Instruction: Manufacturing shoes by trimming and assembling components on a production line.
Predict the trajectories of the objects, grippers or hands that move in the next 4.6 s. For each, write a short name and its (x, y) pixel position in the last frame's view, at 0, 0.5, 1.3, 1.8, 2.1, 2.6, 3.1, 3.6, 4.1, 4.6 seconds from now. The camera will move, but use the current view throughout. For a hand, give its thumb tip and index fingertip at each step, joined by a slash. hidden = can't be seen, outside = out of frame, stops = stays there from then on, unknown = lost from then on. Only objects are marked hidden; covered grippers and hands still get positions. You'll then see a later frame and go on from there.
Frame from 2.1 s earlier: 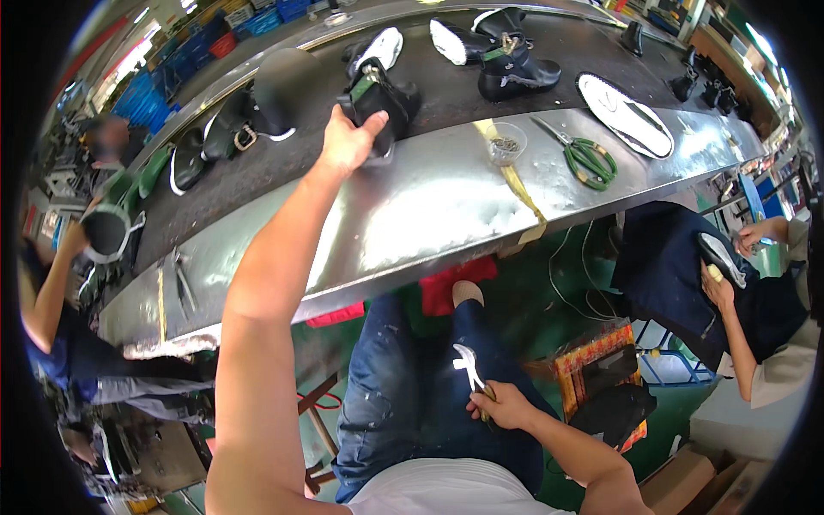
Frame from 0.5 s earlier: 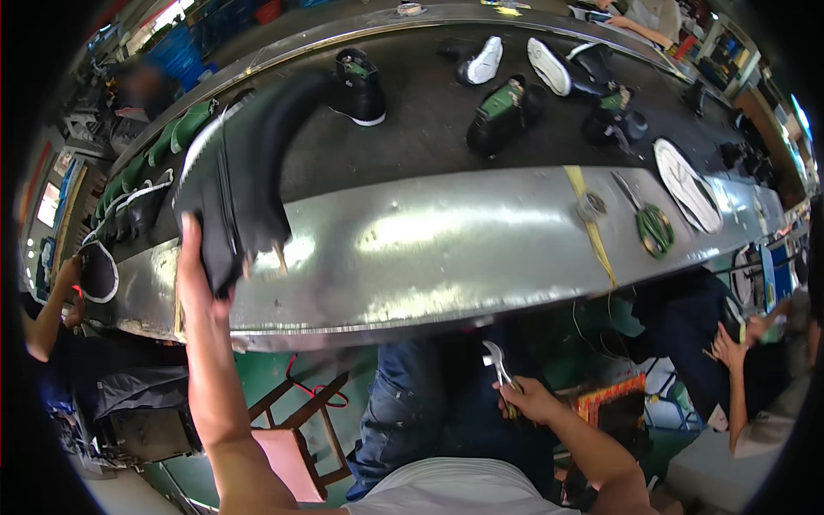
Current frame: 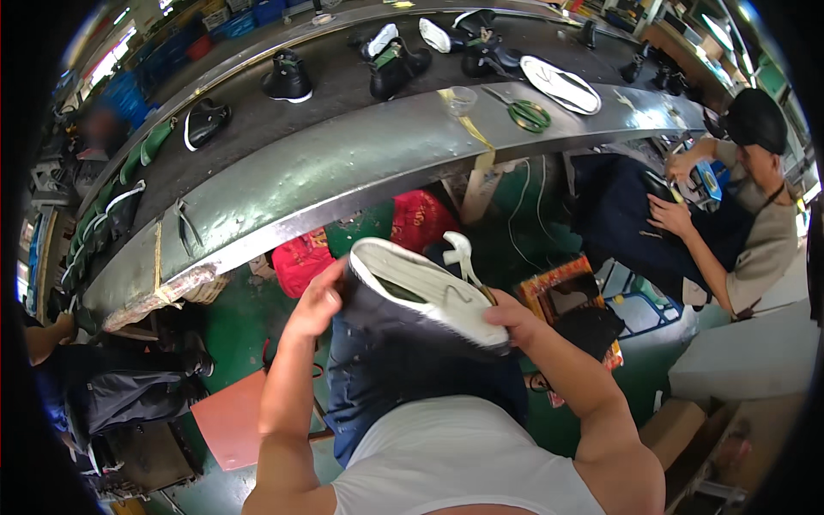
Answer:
metal lasting pliers: (469, 270) (474, 303) (421, 309) (439, 320) (421, 292) (459, 306) (468, 334) (454, 326) (440, 336) (442, 310)
black ankle boot on last: (422, 306) (414, 323) (396, 325) (394, 326) (397, 319) (426, 321) (437, 317) (444, 320) (426, 311) (428, 314)
left hand: (345, 299)/(361, 253) (408, 271)/(412, 254) (379, 294)/(376, 264) (383, 294)/(378, 265) (385, 312)/(374, 261) (411, 344)/(394, 300) (436, 346)/(404, 311) (438, 348)/(405, 318) (389, 313)/(400, 306) (406, 315)/(399, 303)
right hand: (487, 316)/(454, 296) (468, 333)/(465, 321) (429, 328)/(430, 318) (449, 354)/(449, 348) (431, 321)/(439, 313) (449, 328)/(448, 323) (489, 355)/(485, 336) (493, 336)/(499, 331) (454, 353)/(458, 342) (471, 322)/(465, 302)

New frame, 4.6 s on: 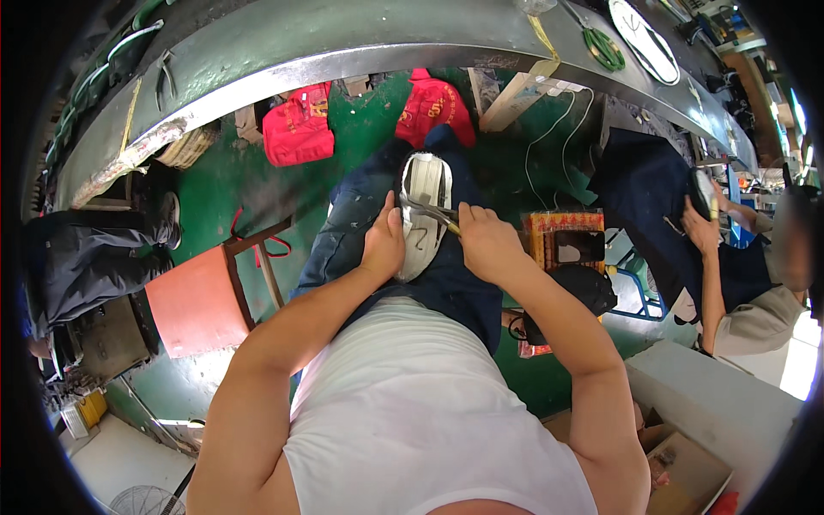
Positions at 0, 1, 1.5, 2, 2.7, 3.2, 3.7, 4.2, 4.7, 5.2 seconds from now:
metal lasting pliers: (438, 215) (441, 180) (444, 202) (441, 230) (489, 250) (473, 257) (460, 244) (463, 233) (445, 224) (458, 233)
black ankle boot on last: (422, 215) (424, 219) (428, 222) (431, 223) (418, 187) (427, 217) (440, 216) (439, 215) (427, 218) (430, 212)
left hand: (395, 209)/(390, 194) (415, 227)/(423, 197) (418, 236)/(423, 199) (423, 242)/(392, 195) (383, 207)/(424, 131) (404, 230)/(402, 206) (413, 232)/(409, 229) (415, 232)/(413, 228) (391, 206)/(407, 198) (416, 207)/(401, 178)
right hand: (466, 239)/(467, 214) (451, 200)/(458, 207) (455, 214)/(460, 238) (455, 248)/(463, 257) (496, 260)/(475, 268) (478, 289)/(474, 276) (484, 275)/(484, 241) (485, 265)/(490, 257) (467, 243)/(480, 237) (470, 262)/(475, 257)

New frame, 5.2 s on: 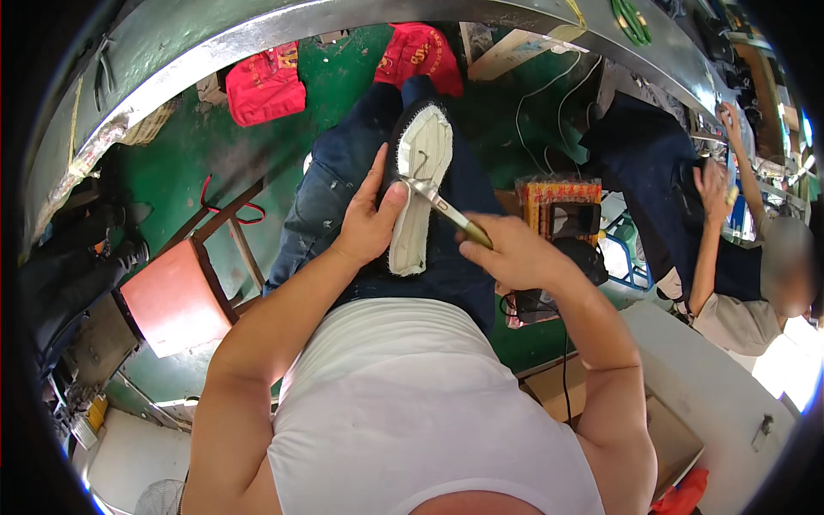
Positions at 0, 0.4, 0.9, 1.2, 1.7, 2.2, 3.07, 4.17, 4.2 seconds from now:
metal lasting pliers: (451, 214) (438, 187) (469, 191) (443, 139) (439, 147) (433, 205) (477, 239) (475, 219) (473, 219)
black ankle boot on last: (418, 188) (414, 188) (416, 186) (416, 192) (412, 191) (413, 198) (396, 143) outside outside
left hand: (403, 185)/(385, 147) (400, 193)/(379, 147) (402, 188)/(411, 149) (403, 194)/(416, 158) (405, 192)/(367, 153) (402, 216)/(371, 160) (314, 84)/(388, 80) outside outside
right hand: (464, 249)/(469, 240) (438, 218)/(444, 225) (477, 208)/(464, 222) (459, 160)/(466, 185) (452, 169)/(470, 185) (442, 226)/(460, 226) (475, 234)/(461, 244) (468, 230)/(463, 240) (467, 231)/(462, 240)

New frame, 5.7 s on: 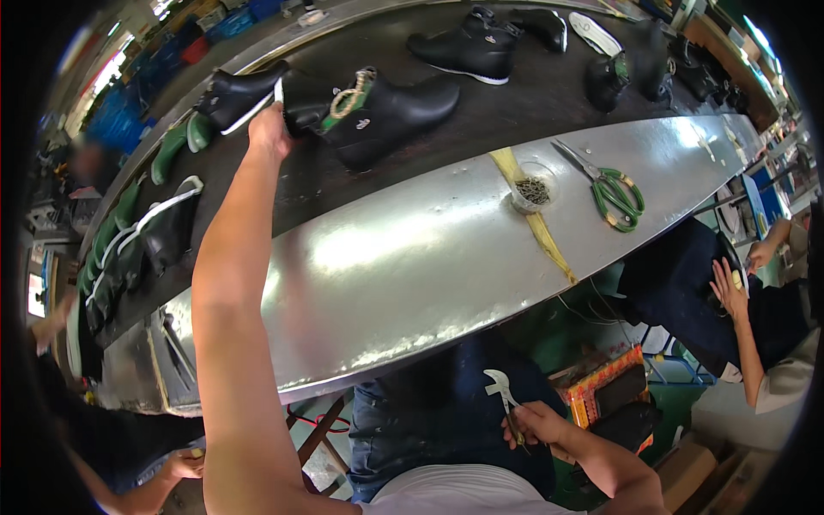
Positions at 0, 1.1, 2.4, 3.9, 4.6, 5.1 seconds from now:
metal lasting pliers: (507, 404) (518, 425) (532, 450) (468, 480) (552, 423) (493, 374)
black ankle boot on last: (306, 100) outside outside (474, 499) (458, 498) (458, 473)
left hand: (281, 102)/(289, 99) outside/(370, 434) (452, 489)/(446, 452) (457, 474)/(453, 440) (465, 456)/(443, 401) (428, 404)/(429, 369)
right hand: (516, 409)/(504, 425) (524, 427)/(512, 438) (542, 467)/(544, 453) (510, 483)/(505, 459) (546, 448)/(540, 438) (494, 389)/(474, 391)

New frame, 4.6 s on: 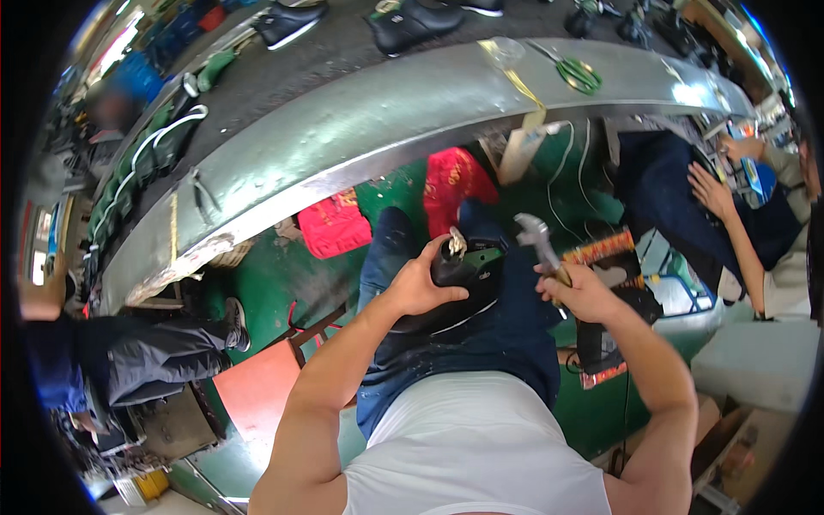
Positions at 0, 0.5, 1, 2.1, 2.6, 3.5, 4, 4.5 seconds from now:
metal lasting pliers: (547, 255) (489, 224) (492, 236) (495, 258) (500, 260) (479, 246) (490, 247) (500, 252)
left hand: (464, 297)/(443, 238) (429, 234)/(431, 219) (476, 264)/(453, 210) (203, 194)/(244, 154) (301, 94)/(352, 86) (370, 72)/(417, 79) (546, 104)/(577, 135) (577, 119)/(598, 149)
right hand: (545, 282)/(538, 278) (491, 238)/(473, 248) (479, 276)/(479, 258) (481, 280)/(474, 275) (484, 282)/(479, 274) (466, 275)/(466, 276) (475, 276)/(477, 274) (487, 274)/(487, 274)

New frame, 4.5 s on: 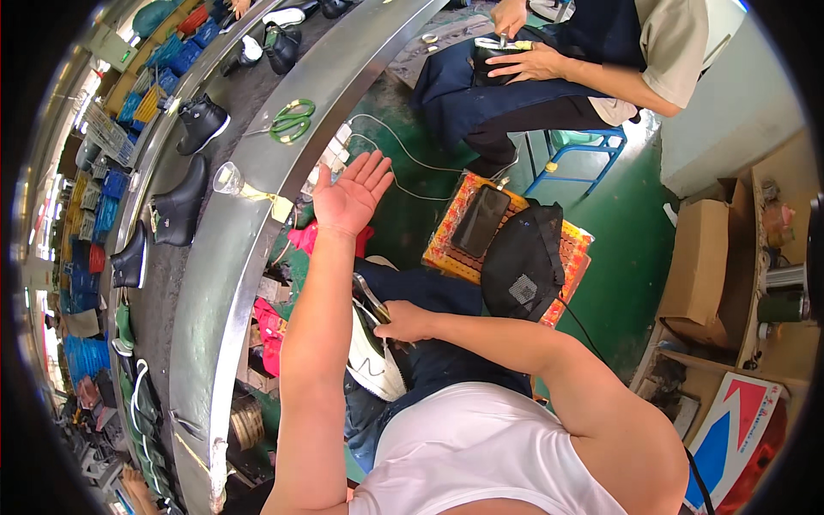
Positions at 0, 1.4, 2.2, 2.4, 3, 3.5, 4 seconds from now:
left hand: (319, 161)/(367, 153) (279, 199)/(319, 182) (285, 186)/(323, 178) (281, 186)/(318, 178) (249, 202)/(287, 186) (240, 217)/(277, 201) (227, 241)/(263, 223)

